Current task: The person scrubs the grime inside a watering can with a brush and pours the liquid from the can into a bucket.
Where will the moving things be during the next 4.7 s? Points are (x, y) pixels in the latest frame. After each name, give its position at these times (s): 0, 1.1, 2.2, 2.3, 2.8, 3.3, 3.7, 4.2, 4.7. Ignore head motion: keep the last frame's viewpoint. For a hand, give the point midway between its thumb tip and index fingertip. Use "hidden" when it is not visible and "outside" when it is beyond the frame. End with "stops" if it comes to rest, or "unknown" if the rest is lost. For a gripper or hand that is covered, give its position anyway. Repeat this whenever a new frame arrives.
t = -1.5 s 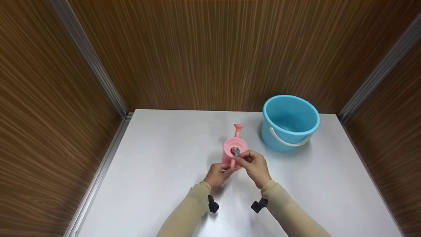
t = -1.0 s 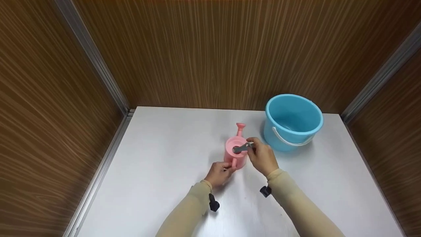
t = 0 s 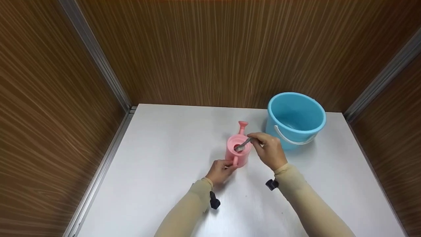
blue-gray scrub brush: (244, 144) (259, 139) (308, 160) (313, 162) (332, 170) (335, 165) (336, 166) (338, 165) (340, 165)
right hand: (253, 136) (271, 140) (334, 155) (338, 157) (357, 171) (356, 172) (352, 173) (350, 174) (348, 175)

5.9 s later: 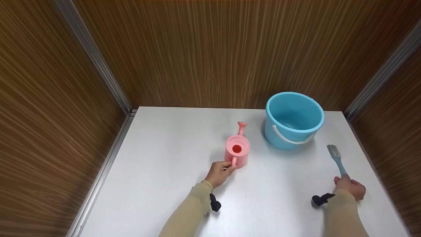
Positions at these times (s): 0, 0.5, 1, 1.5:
right hand: (351, 175) (344, 168) (328, 143) (322, 129)

